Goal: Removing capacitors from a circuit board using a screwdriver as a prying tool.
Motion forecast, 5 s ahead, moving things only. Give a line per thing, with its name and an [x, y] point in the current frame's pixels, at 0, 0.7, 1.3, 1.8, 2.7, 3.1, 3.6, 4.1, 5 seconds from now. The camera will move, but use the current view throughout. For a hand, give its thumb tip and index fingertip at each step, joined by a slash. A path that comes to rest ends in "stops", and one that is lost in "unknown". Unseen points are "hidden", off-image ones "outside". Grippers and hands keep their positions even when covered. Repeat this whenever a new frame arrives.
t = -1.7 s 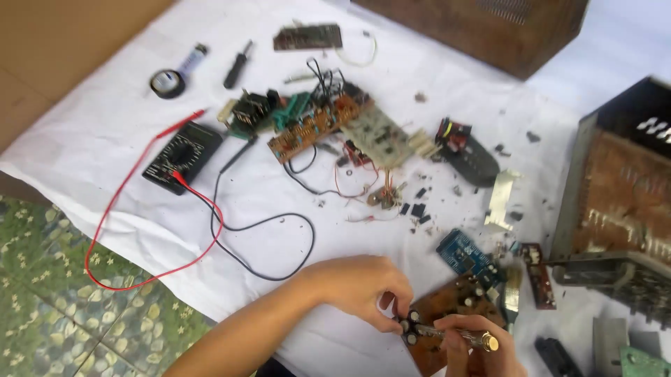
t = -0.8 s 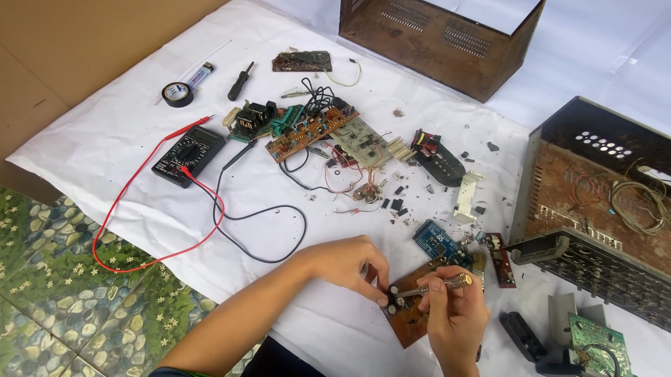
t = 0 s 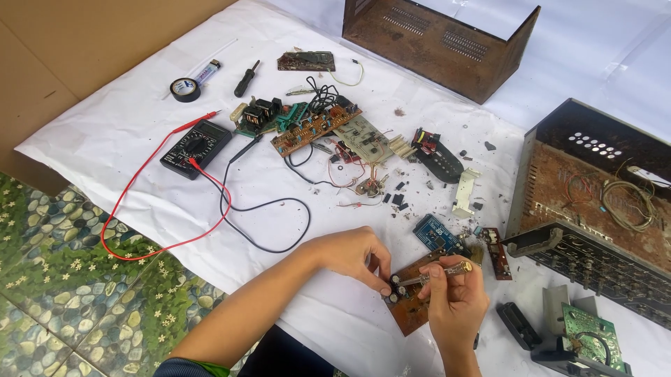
brown circuit board with capacitors: [421, 293] [421, 279] [423, 276] [423, 280] [422, 295] [424, 297] [419, 294] stops
left hand: [383, 295]/[382, 285] [381, 288]/[386, 273] [385, 287]/[390, 277] [388, 278]/[387, 278] [387, 291]/[390, 289] [388, 290]/[390, 290] [387, 288]/[388, 290] [389, 286]/[395, 292] [391, 287]/[390, 295]
right hand: [435, 270]/[443, 262] [446, 264]/[450, 263] [445, 263]/[449, 258] [444, 261]/[444, 253] [419, 270]/[427, 257] [420, 274]/[428, 261] [437, 271]/[446, 258] [444, 256]/[448, 247] [444, 251]/[447, 247]

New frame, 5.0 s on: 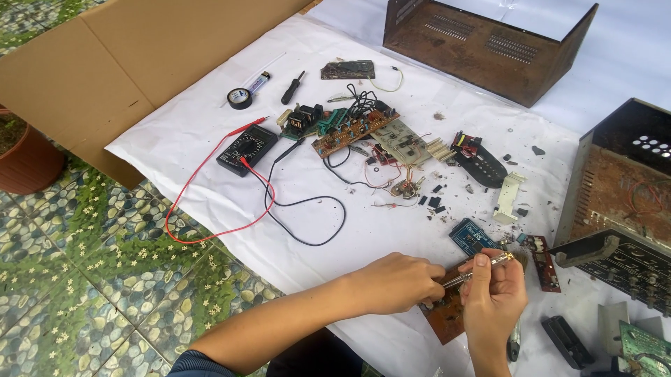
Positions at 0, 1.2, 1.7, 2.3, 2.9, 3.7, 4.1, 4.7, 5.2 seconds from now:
brown circuit board with capacitors: [451, 301] [452, 298] [455, 297] [455, 301] [457, 287] [451, 288] stops
left hand: [422, 294]/[420, 302] [423, 289]/[423, 296] [419, 293]/[421, 296] [418, 292]/[428, 289] [419, 285]/[423, 280] [403, 290]/[414, 283] [404, 288]/[414, 281] [412, 270]/[406, 273] [406, 275]/[407, 274]
right hand: [481, 259]/[484, 255] [484, 254]/[483, 248] [484, 254]/[483, 245] [487, 253]/[481, 248] [483, 248]/[479, 241] [482, 247]/[479, 241] [486, 251]/[487, 244] [482, 258]/[485, 250] [492, 272]/[496, 267]

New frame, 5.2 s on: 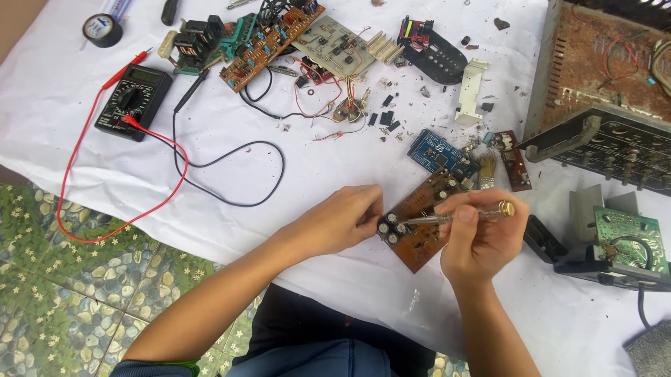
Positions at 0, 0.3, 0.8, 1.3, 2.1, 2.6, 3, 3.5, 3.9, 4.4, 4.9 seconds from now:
clear tester screwdriver with gold cap: [459, 216] [438, 238] [432, 279] [428, 266] [417, 269] [416, 269] [416, 269] [417, 271] [418, 272] stops
left hand: [375, 219]/[376, 217] [369, 226]/[375, 214] [369, 230]/[384, 216] [372, 239]/[383, 224] [369, 244]/[384, 225] [367, 241]/[383, 224] [368, 238]/[382, 225] [362, 243]/[368, 237] [366, 253]/[372, 241] [370, 240]/[371, 236] [372, 247]/[373, 237]
right hand: [470, 207]/[475, 197] [427, 233]/[444, 221] [421, 281]/[435, 279] [416, 262]/[433, 254] [408, 275]/[420, 264] [407, 269]/[422, 263] [406, 272]/[421, 264] [407, 270]/[420, 270] [411, 274]/[423, 268] [409, 271]/[423, 267] [401, 277]/[413, 271]

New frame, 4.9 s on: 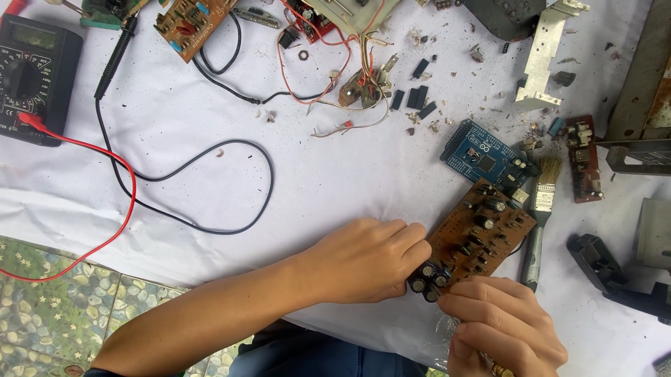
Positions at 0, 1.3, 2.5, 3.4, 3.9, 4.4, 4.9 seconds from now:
clear tester screwdriver with gold cap: [470, 335] [468, 336] [472, 334] [447, 259] [484, 280] [479, 283] [502, 353]
brown circuit board with capacitors: [475, 242] [470, 245] [471, 243] [485, 241] [497, 264] [486, 252] [483, 247]
left hand: [400, 264]/[403, 258] [397, 278]/[403, 263] [408, 284]/[400, 262] [417, 287]/[424, 253] [426, 298]/[436, 265] [423, 300]/[431, 268] [412, 288]/[434, 269]
right hand: [444, 323]/[465, 331] [471, 357]/[466, 348] [461, 346]/[474, 334] [461, 267]/[464, 267] [485, 279]/[485, 288] [482, 287]/[487, 297] [475, 344]/[500, 347]

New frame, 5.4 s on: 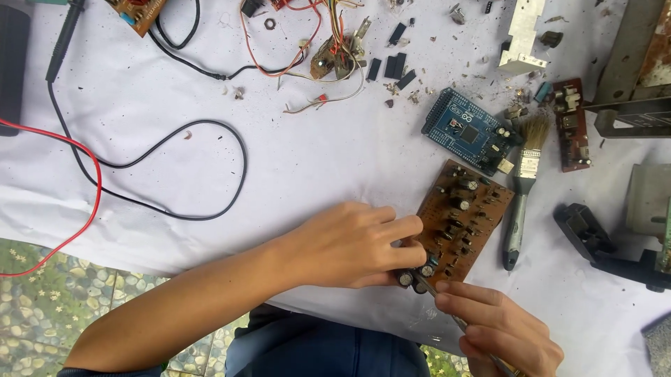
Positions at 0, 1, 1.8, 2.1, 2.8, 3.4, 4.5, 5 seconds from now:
clear tester screwdriver with gold cap: [470, 332] [484, 326] [458, 327] [456, 328] [458, 329] [460, 331] [469, 332] [480, 323]
left hand: [385, 271]/[401, 255] [390, 274]/[409, 258] [383, 258]/[377, 260] [384, 270]/[387, 260] [377, 271]/[385, 258] [370, 261]/[369, 257] [398, 286]/[416, 257] [399, 280]/[410, 258]
right hand: [458, 335]/[469, 329] [505, 354]/[502, 338] [452, 332]/[476, 345] [447, 331]/[466, 344] [448, 330]/[463, 344] [451, 330]/[463, 341] [449, 335]/[468, 325] [464, 319]/[483, 307]

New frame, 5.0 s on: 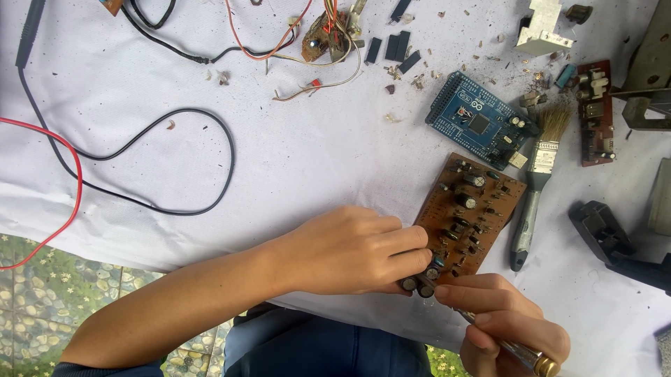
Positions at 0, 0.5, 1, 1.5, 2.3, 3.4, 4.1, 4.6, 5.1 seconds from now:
clear tester screwdriver with gold cap: [489, 329] [478, 333] [461, 335] [461, 330] [476, 331] [506, 323] [509, 327] [500, 319] [513, 340]
brown circuit board with capacitors: [464, 224] [463, 225] [466, 225] [467, 222] [471, 220] [475, 228] [490, 248] [484, 245] [488, 256]
left hand: [402, 277]/[415, 256] [397, 280]/[412, 259] [401, 300]/[414, 258] [413, 283]/[419, 271] [414, 281]/[423, 265] [421, 281]/[423, 269] [429, 274]/[443, 259] [428, 273]/[433, 251] [432, 340]/[441, 263]
right hand: [471, 324]/[493, 312] [472, 329]/[472, 346] [457, 335]/[453, 328] [453, 329]/[470, 348] [464, 323]/[469, 328] [486, 312]/[501, 302] [506, 317]/[507, 314] [507, 315]/[505, 307] [510, 346]/[512, 311]

